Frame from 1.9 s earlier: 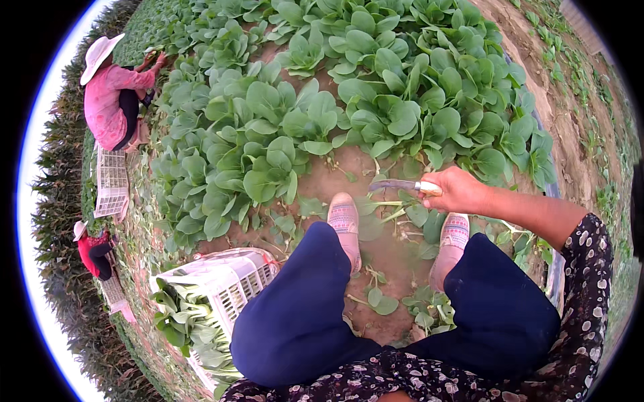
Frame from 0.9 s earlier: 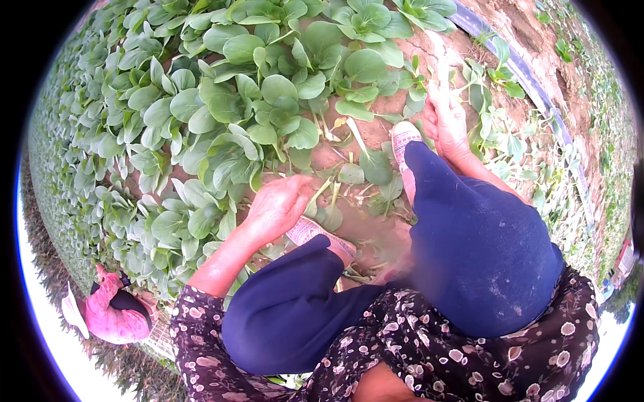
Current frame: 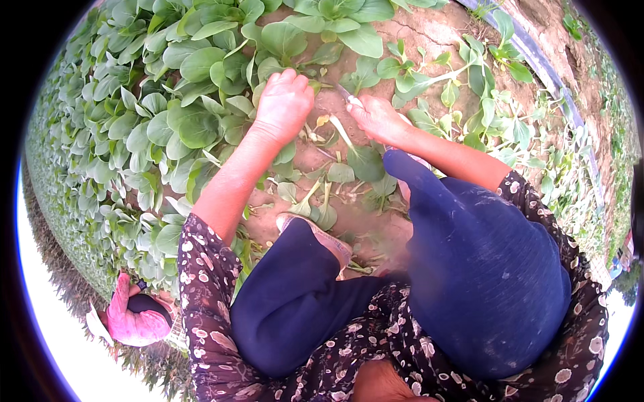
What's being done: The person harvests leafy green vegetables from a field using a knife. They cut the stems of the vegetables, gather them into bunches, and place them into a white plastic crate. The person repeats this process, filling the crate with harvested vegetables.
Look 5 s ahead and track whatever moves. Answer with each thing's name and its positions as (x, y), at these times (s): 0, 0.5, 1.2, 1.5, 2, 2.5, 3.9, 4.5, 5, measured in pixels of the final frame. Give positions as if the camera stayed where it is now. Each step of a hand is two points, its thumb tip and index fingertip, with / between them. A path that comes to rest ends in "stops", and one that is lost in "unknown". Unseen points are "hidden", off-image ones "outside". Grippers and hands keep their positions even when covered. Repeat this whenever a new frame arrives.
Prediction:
curved knife with pale handle: (348, 96) (345, 98) (353, 93) (358, 72) (361, 74) (319, 69) (338, 71) (347, 88) (436, 89)
bunch of bok choy: (282, 76) (286, 83) (300, 80) (320, 87) (307, 79) (271, 87) (286, 106) (301, 163) (303, 146)
left hand: (302, 99)/(301, 96) (299, 96)/(296, 88) (304, 93)/(302, 85) (339, 119)/(333, 99) (311, 90)/(317, 76) (271, 96)/(278, 75) (281, 120)/(288, 108) (320, 155)/(319, 146) (322, 146)/(314, 134)
right hand: (350, 104)/(363, 117) (342, 107)/(352, 128) (346, 101)/(356, 119) (355, 90)/(355, 102) (356, 97)/(362, 108) (320, 81)/(332, 91) (343, 87)/(349, 105) (358, 118)/(362, 127) (446, 103)/(445, 90)

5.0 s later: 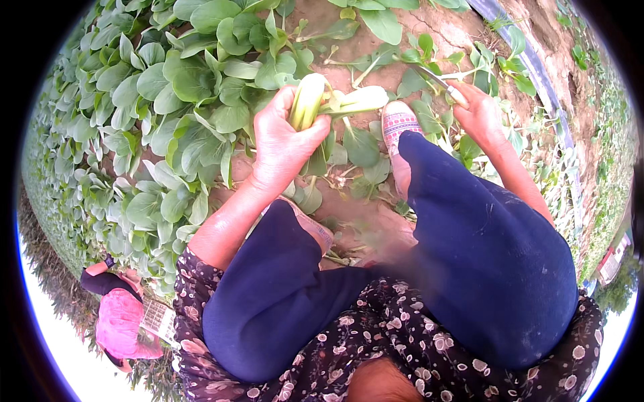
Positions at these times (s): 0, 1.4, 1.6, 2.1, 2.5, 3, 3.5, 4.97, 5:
curved knife with pale handle: (441, 83) (338, 55) (338, 57) (342, 50) (366, 50) (488, 58) (432, 26) (358, 26) (356, 25)
bunch of bok choy: (314, 106) (317, 127) (324, 126) (340, 136) (343, 136) (417, 113) (338, 2) (315, 5) (313, 4)
left hand: (324, 119)/(317, 104) (321, 95)/(350, 103) (337, 92)/(359, 105) (354, 118)/(362, 119) (356, 121)/(367, 117) (427, 130)/(420, 117) (347, 10)/(350, 2) (323, 6)/outside (320, 7)/outside
right hand: (449, 98)/(449, 86) (373, 95)/(354, 85) (360, 96)/(348, 83) (355, 86)/(355, 84) (357, 83)/(360, 80) (474, 74)/(478, 71) (440, 45)/(440, 46) (354, 32)/(357, 50) (353, 33)/(357, 50)

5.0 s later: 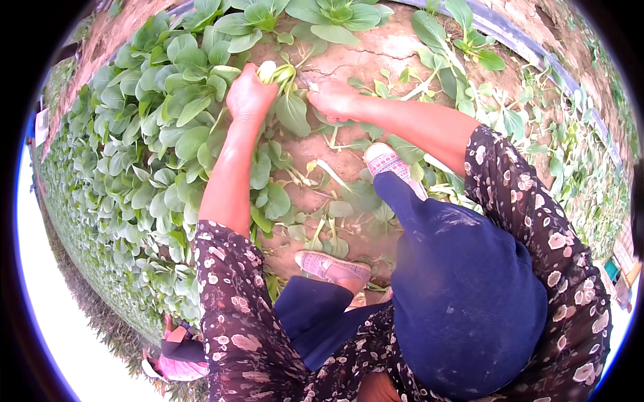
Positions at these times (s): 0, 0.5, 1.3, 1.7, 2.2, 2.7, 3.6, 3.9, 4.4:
curved knife with pale handle: (311, 85) (338, 35) (398, 26) (396, 13) (433, 31) (365, 30) (353, 33) (355, 34) (375, 23)
bunch of bok choy: (268, 82) (287, 112) (343, 100) (385, 100) (359, 43) (302, 43) (299, 41) (303, 40) (318, 49)
left hand: (274, 83)/(259, 72) (300, 102)/(268, 112) (351, 87)/(343, 71) (398, 82)/(386, 64) (364, 43)/(367, 35) (313, 45)/(314, 42) (312, 43)/(314, 34) (314, 46)/(314, 40) (322, 64)/(326, 55)
right hand: (311, 95)/(324, 107) (346, 71)/(345, 69) (383, 64)/(382, 58) (386, 50)/(389, 51) (438, 51)/(430, 63) (368, 44)/(378, 52) (355, 47)/(362, 57) (353, 49)/(360, 60) (376, 37)/(378, 49)

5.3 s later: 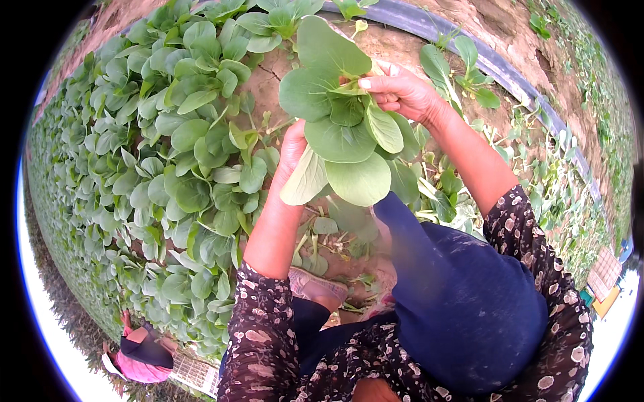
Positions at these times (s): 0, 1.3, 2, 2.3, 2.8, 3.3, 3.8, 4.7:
curved knife with pale handle: (370, 66) (336, 86) (317, 73) (310, 69) (368, 97) (337, 41) (367, 82) (395, 80)
bunch of bok choy: (342, 126) (337, 142) (341, 141) (348, 137) (348, 146) (350, 160) (344, 149) (324, 167)
left hand: (318, 110)/(342, 96) (317, 128)/(333, 101) (323, 131)/(325, 113) (317, 115)/(333, 102) (322, 119)/(338, 110) (329, 126)/(353, 124) (331, 126)/(335, 114) (338, 151)/(324, 124)
right hand: (365, 84)/(348, 75) (348, 120)/(341, 107) (349, 118)/(346, 94) (348, 111)/(347, 97) (349, 111)/(345, 100) (367, 110)/(354, 117) (353, 113)/(356, 111) (375, 106)/(370, 89)

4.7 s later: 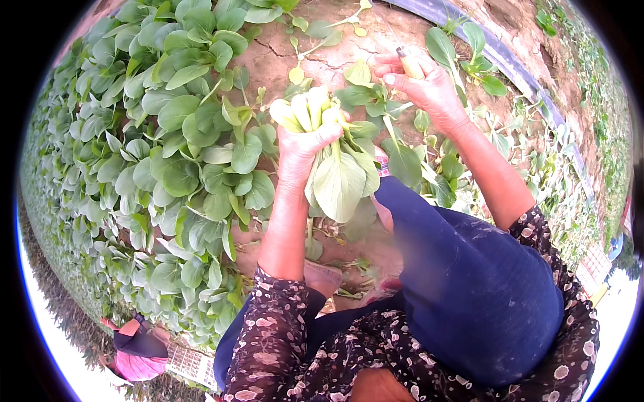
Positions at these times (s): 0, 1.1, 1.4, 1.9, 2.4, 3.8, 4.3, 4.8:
curved knife with pale handle: (404, 58) (356, 76) (349, 88) (344, 66) (347, 70) (325, 106) (344, 60) (286, 106)
bunch of bok choy: (327, 146) (327, 131) (327, 135) (324, 159) (328, 165) (320, 202) (338, 201) (234, 148)
left hand: (342, 129)/(327, 100) (344, 117)/(327, 104) (357, 133)/(336, 109) (346, 157)/(335, 128) (327, 152)/(325, 119) (307, 199)/(323, 149) (352, 199)/(350, 162) (243, 143)/(237, 125)
right hand: (383, 83)/(377, 66) (345, 111)/(348, 86) (349, 117)/(346, 99) (347, 114)/(355, 110) (344, 118)/(357, 112) (339, 170)/(346, 148) (361, 94)/(362, 83) (295, 111)/(301, 130)

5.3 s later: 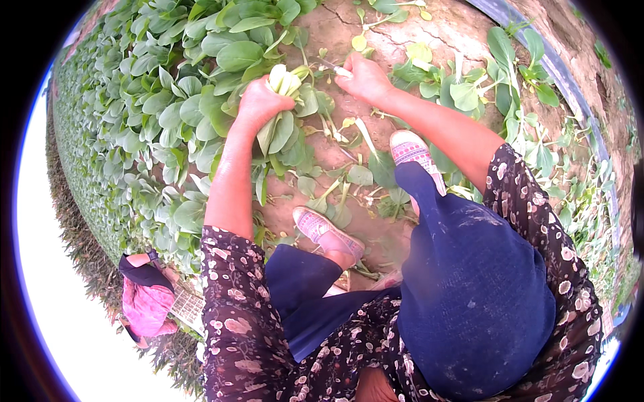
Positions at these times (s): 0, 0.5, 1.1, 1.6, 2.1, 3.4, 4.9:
curved knife with pale handle: (335, 68) (331, 70) (326, 78) (358, 14) outside (178, 328) (181, 330)
bunch of bok choy: (280, 103) (277, 101) (281, 98) (255, 107) (183, 219) (251, 380) (303, 337)
left hand: (291, 103)/(283, 87) (289, 100)/(279, 91) (290, 98)/(278, 90) (261, 94)/(265, 69) (151, 229)/(161, 169) (252, 395)/(250, 388) (308, 338)/(304, 341)
right hand: (337, 78)/(348, 70) (331, 79)/(339, 77) (328, 91)/(335, 95) (356, 52)/(358, 42) (209, 30)/(217, 36) (195, 330)/(199, 322) (199, 334)/(203, 325)

